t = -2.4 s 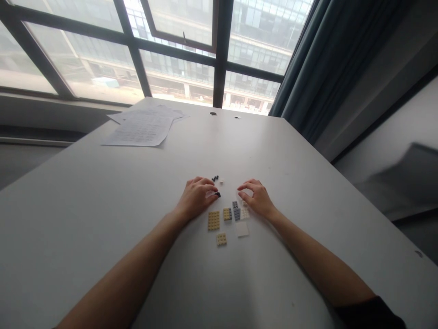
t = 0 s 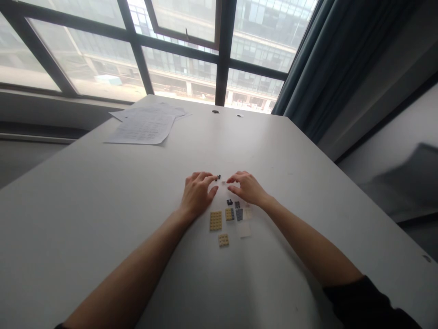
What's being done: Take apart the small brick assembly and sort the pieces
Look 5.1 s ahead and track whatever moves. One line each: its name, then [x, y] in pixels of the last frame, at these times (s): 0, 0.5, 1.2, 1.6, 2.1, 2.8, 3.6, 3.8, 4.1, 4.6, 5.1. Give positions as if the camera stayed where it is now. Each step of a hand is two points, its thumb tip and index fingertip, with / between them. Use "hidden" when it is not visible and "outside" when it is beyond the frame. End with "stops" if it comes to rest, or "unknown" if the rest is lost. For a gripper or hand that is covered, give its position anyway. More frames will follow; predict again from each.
tiny black clip piece: hidden hidden [225, 193] [225, 193] [225, 193] [235, 195] stops
tiny black clip piece: [219, 176] [220, 176] [232, 190] [230, 193] [228, 193] [237, 195] stops
tiny white piece: [223, 182] [223, 182] [223, 182] [223, 182] [223, 182] [223, 182] [223, 182] [223, 182] [223, 180] [249, 185] [255, 203]
left hand: [217, 187]/[219, 180] [214, 186]/[216, 186] [222, 191]/[224, 192] stops
right hand: [229, 187]/[226, 184] [226, 176]/[219, 178] [234, 191]/[234, 188] [232, 193]/[231, 192] [230, 194]/[226, 190] [237, 196]/[235, 195] [239, 196]/[238, 196] [236, 187]/[233, 181] [225, 181]/[221, 180] [253, 186]/[247, 185] [259, 204]/[256, 205]

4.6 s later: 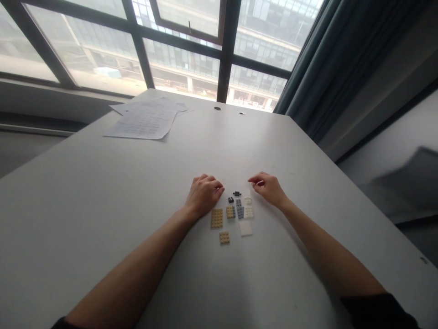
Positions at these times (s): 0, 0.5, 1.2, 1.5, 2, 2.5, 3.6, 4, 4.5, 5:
black square brick: [231, 199] [231, 199] [231, 199] [231, 199] [231, 199] [231, 199] [231, 199] [232, 198] [231, 192] [271, 200]
tiny black clip piece: [236, 194] [236, 194] [236, 194] [236, 194] [236, 194] [236, 194] [236, 194] [236, 193] [253, 192] [280, 196]
tiny black clip piece: [239, 194] [239, 194] [239, 194] [239, 194] [239, 194] [239, 194] [239, 194] [238, 194] [255, 192] [282, 196]
tiny white piece: [250, 184] [256, 201] [250, 201] [249, 202] [249, 202] [249, 202] [249, 202] [249, 202] [249, 202] hidden
small white brick: [248, 201] [248, 201] [248, 201] [248, 201] [248, 201] [248, 201] [292, 195] [298, 201] stops
left hand: [224, 188]/[223, 190] [224, 188]/[223, 191] [224, 189]/[223, 191] [223, 187]/[222, 189] [215, 181]/[216, 175] [209, 190]/[210, 186] [217, 199]/[219, 194] [230, 212]/[235, 202] [234, 202]/[234, 197] [284, 219]/[273, 208]
right hand: [255, 185]/[248, 183] [260, 202]/[257, 203] [256, 204]/[250, 205] [263, 200]/[260, 201] [266, 196]/[263, 194] [257, 214]/[247, 202] [297, 201]/[287, 190] [243, 199]/[234, 192] [264, 196]/[252, 194] [293, 197]/[279, 195]

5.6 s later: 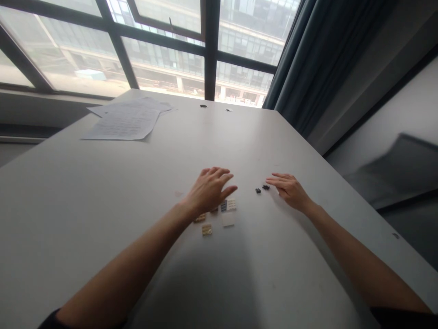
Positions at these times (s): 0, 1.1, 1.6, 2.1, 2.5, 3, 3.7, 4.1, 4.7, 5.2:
gray studded plate: [224, 207] [224, 207] [224, 207] [224, 207] [224, 207] [224, 207] [224, 207] [223, 205] [261, 205] [278, 199]
white studded plate: [231, 205] [231, 205] [231, 205] [231, 205] [231, 205] [231, 205] [231, 205] [230, 203] [267, 204] [285, 199]
left hand: [236, 187]/[235, 177] [196, 195]/[199, 194] [195, 196]/[199, 193] [200, 201]/[203, 198] [199, 200]/[202, 198] [200, 201]/[204, 198] [205, 207]/[208, 204] [205, 207]/[208, 204] [217, 227]/[222, 208] [260, 240]/[250, 209]
right hand: [278, 184]/[266, 182] [273, 207]/[262, 203] [276, 198]/[267, 193] [276, 197]/[272, 192] [275, 199]/[270, 195] [272, 200]/[267, 193] [237, 215]/[231, 210] [218, 229]/[220, 210] [261, 225]/[259, 212] [282, 212]/[277, 205]

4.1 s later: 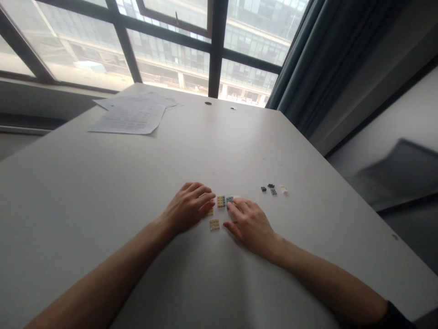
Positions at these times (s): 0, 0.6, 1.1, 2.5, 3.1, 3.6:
large tan plate: [209, 211] [209, 211] [209, 211] [210, 206] [241, 204] [265, 203]
gray studded plate: [230, 201] [266, 203] [283, 197] stops
white studded plate: [237, 199] [273, 202] [289, 198] stops
smooth white square tile: [235, 215] [235, 215] hidden [234, 215] [285, 218] hidden
left hand: [213, 203]/[215, 200] [224, 223]/[229, 205] [267, 236]/[256, 206] [205, 248]/[217, 211] [274, 240]/[266, 206] [224, 201]/[223, 174]
right hand: [225, 224]/[227, 206] [266, 222]/[264, 210] [286, 211]/[282, 203] [233, 242]/[231, 220] [287, 234]/[283, 222] [276, 231]/[272, 216]

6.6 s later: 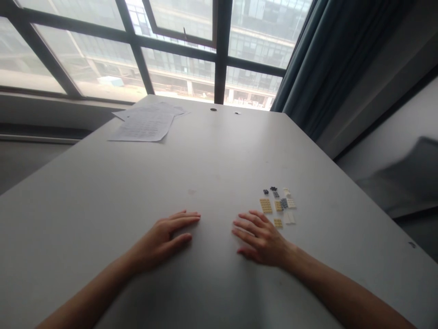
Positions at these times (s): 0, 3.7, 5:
large tan plate: [266, 206] [266, 206] [145, 201]
gray studded plate: [284, 204] [284, 204] [154, 192]
white studded plate: [291, 203] [291, 203] [164, 191]
left hand: [193, 242]/[203, 222] [11, 300]/[22, 274] [159, 211]/[153, 177]
right hand: [240, 255]/[233, 231] [219, 228]/[223, 194] [164, 206]/[171, 181]

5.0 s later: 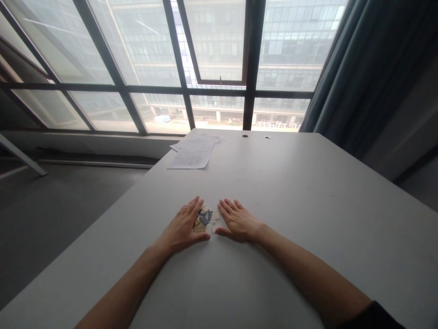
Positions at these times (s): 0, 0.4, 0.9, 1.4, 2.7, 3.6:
large tan plate: [199, 226] [197, 225] [203, 226] [217, 228] [195, 221] [253, 227]
gray studded plate: [207, 218] [202, 216] [200, 216] [218, 217] [200, 214] [267, 218]
white studded plate: [214, 217] [211, 213] [208, 212] [227, 214] [208, 212] hidden
left hand: [208, 235]/[203, 201] [206, 227]/[203, 204] [206, 223]/[203, 202] [233, 256]/[214, 183] [205, 221]/[200, 199] [249, 227]/[251, 210]
right hand: [215, 232]/[217, 205] [213, 221]/[214, 203] [217, 216]/[217, 205] [387, 244]/[341, 199] [301, 281]/[290, 260] [263, 242]/[266, 206]

